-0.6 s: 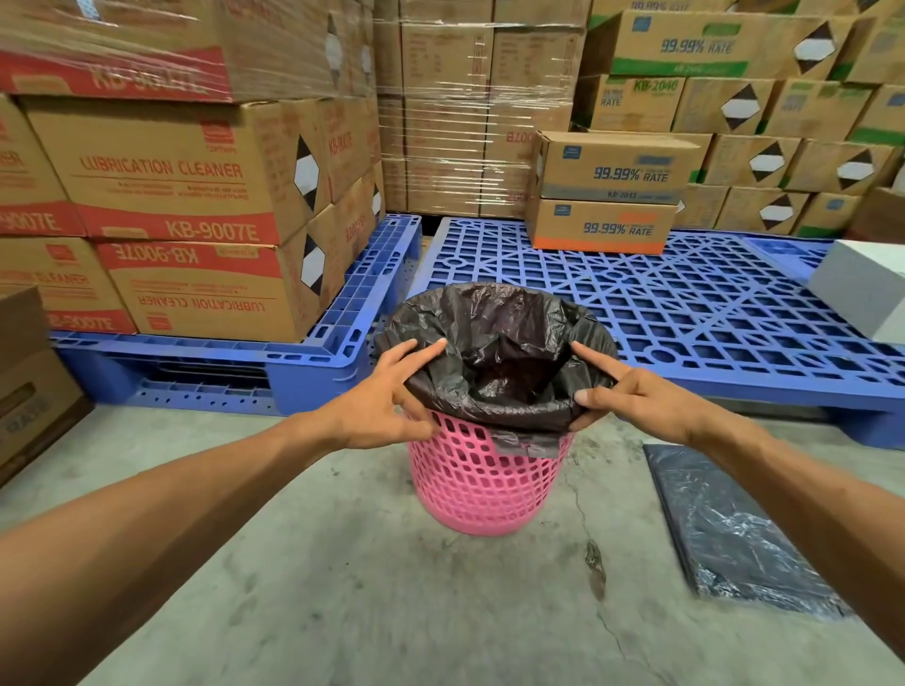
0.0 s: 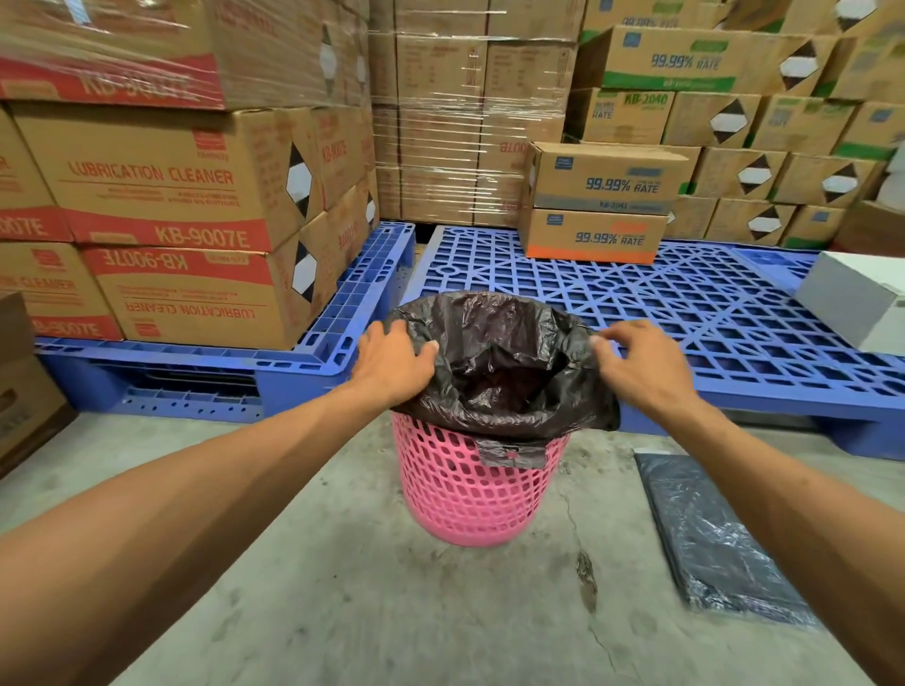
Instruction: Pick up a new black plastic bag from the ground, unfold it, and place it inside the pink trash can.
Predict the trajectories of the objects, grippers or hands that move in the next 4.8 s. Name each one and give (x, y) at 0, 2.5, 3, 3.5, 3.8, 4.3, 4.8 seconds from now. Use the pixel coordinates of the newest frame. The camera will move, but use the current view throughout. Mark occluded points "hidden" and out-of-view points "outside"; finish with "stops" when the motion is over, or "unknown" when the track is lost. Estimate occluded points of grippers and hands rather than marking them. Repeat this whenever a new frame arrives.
black plastic bin liner: (498, 368) hidden (493, 424) (491, 415) (489, 391) (492, 372) (494, 353)

